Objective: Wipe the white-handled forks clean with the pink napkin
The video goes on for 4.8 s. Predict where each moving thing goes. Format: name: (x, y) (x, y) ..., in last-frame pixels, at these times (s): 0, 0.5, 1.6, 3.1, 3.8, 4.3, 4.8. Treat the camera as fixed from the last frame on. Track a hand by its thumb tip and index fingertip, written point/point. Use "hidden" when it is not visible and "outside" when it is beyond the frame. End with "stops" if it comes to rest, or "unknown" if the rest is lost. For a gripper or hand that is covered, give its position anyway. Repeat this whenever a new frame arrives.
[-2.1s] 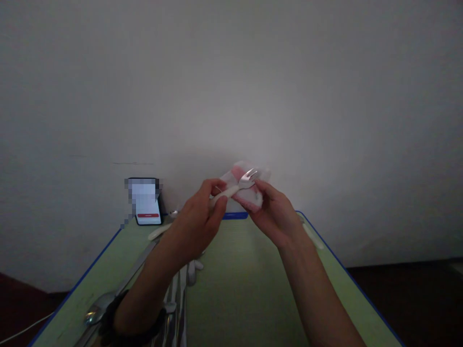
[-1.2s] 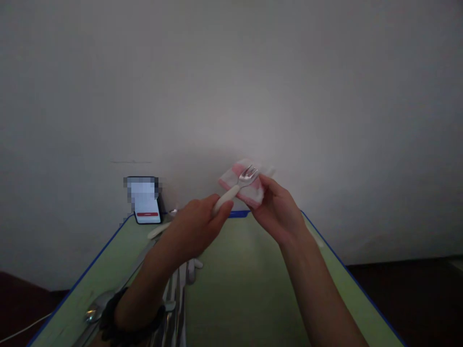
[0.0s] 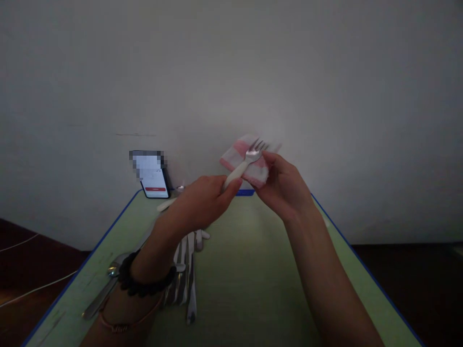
pink and white napkin: (247, 161) (246, 162) (247, 162) (247, 153) (251, 154) (256, 152) (249, 154)
left hand: (240, 181)/(230, 198) (243, 174)/(224, 204) (238, 180)/(215, 205) (244, 168)/(232, 194) (249, 181)/(232, 204) (247, 181)/(226, 204) (249, 179)/(232, 202)
right hand: (260, 152)/(254, 141) (258, 154)/(251, 143) (259, 157)/(255, 146) (261, 147)/(259, 144) (253, 153)/(252, 149) (258, 150)/(257, 146) (257, 152)/(259, 153)

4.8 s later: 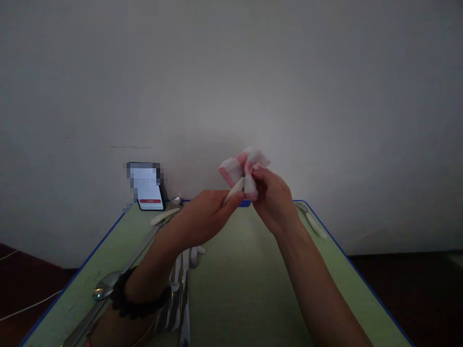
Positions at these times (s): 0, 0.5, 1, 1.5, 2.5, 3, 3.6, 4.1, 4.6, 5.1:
pink and white napkin: (245, 171) (247, 170) (249, 171) (245, 173) (242, 175) (258, 176) (255, 181) (254, 170) stops
left hand: (245, 194)/(229, 216) (249, 195)/(228, 219) (243, 198)/(221, 220) (245, 198)/(225, 219) (241, 196)/(225, 216) (227, 196)/(219, 210) (227, 202)/(218, 216) (232, 199)/(225, 214) (238, 199)/(231, 213) (236, 201)/(229, 212)
right hand: (252, 168)/(253, 169) (247, 165)/(248, 165) (247, 169)/(249, 169) (244, 168)/(244, 168) (242, 169)/(241, 168) (256, 172)/(258, 168) (252, 177)/(249, 178) (253, 165)/(251, 166) unknown

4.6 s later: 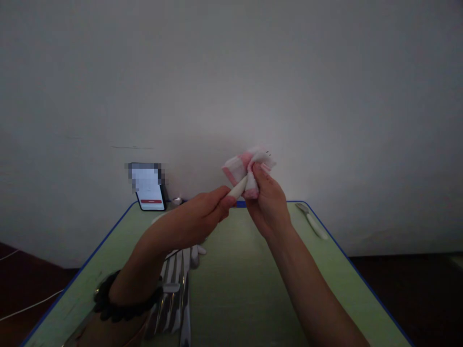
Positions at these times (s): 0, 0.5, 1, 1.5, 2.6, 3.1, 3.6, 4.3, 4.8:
white-handled fork: (242, 183) (244, 184) (244, 188) (240, 186) (243, 188) (254, 186) (248, 181) (252, 182) (251, 183)
pink and white napkin: (252, 171) (250, 171) (254, 172) (244, 175) (249, 174) (267, 165) (253, 171) (257, 172) (261, 171)
left hand: (237, 200)/(230, 214) (236, 202)/(228, 213) (237, 204)/(226, 221) (234, 201)/(222, 218) (238, 205)/(222, 225) (233, 215)/(224, 225) (232, 208)/(218, 223) (241, 212)/(225, 222) (239, 210)/(222, 221)

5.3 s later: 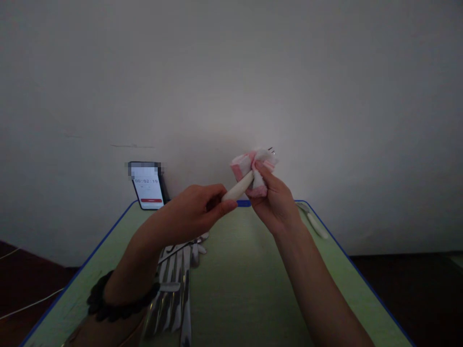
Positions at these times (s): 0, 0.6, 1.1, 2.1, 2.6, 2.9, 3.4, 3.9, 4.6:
pink and white napkin: (253, 171) (264, 168) (252, 172) (250, 173) (253, 173) (263, 170) (249, 173) (253, 174) (254, 173)
left hand: (237, 204)/(220, 214) (242, 210)/(223, 222) (239, 204)/(222, 216) (235, 197)/(218, 212) (237, 200)/(218, 214) (239, 208)/(217, 224) (235, 197)/(217, 212) (241, 209)/(214, 223) (235, 203)/(215, 218)
right hand: (255, 160)/(254, 158) (263, 159)/(264, 159) (254, 160)/(253, 157) (254, 159)/(251, 159) (256, 159)/(255, 158) (264, 158)/(264, 157) (253, 161)/(249, 158) (256, 162)/(255, 159) (255, 161)/(253, 154)

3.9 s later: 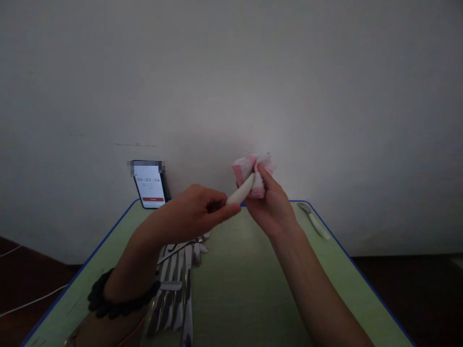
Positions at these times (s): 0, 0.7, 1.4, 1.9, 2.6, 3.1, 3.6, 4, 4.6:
white-handled fork: (250, 180) (249, 181) (247, 184) (244, 180) (240, 195) (236, 205) (236, 197) (237, 199) (230, 195)
pink and white napkin: (253, 174) (255, 173) (251, 175) (245, 175) (236, 197) (235, 208) (243, 201) (243, 206) (234, 198)
left hand: (241, 209)/(215, 222) (235, 203)/(216, 218) (240, 211)/(217, 227) (237, 206)/(218, 222) (224, 174)/(210, 187) (228, 183)/(210, 203) (214, 173)/(199, 193) (224, 182)/(205, 206) (220, 173)/(211, 197)
right hand: (257, 162)/(256, 160) (256, 161)/(254, 155) (252, 162)/(251, 160) (250, 161)/(246, 161) (233, 190)/(231, 203) (226, 207)/(229, 216) (238, 208)/(236, 208) (242, 215)/(242, 213) (238, 203)/(225, 192)

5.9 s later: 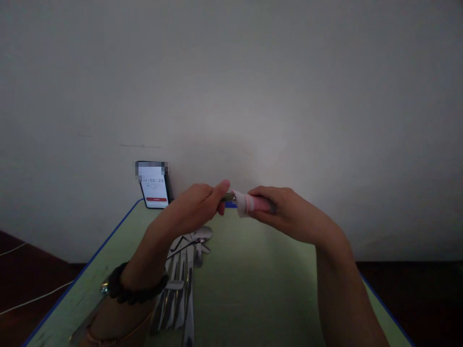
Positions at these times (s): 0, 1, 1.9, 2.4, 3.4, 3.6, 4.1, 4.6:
pink and white napkin: (252, 204) (249, 209) (252, 214) (247, 212) (256, 207) (250, 208) (248, 211) (256, 216)
left hand: (230, 181)/(218, 214) (240, 191)/(218, 209) (233, 189)/(210, 206) (239, 194)/(215, 212) (236, 183)/(215, 213) (237, 188)/(213, 215) (240, 190)/(212, 215) (233, 187)/(203, 211)
right hand: (252, 211)/(247, 206) (240, 212)/(245, 216) (245, 218)/(253, 223) (237, 213)/(243, 219) (248, 211)/(250, 213) (242, 211)/(244, 213) (238, 209)/(237, 211) (249, 214)/(252, 220)

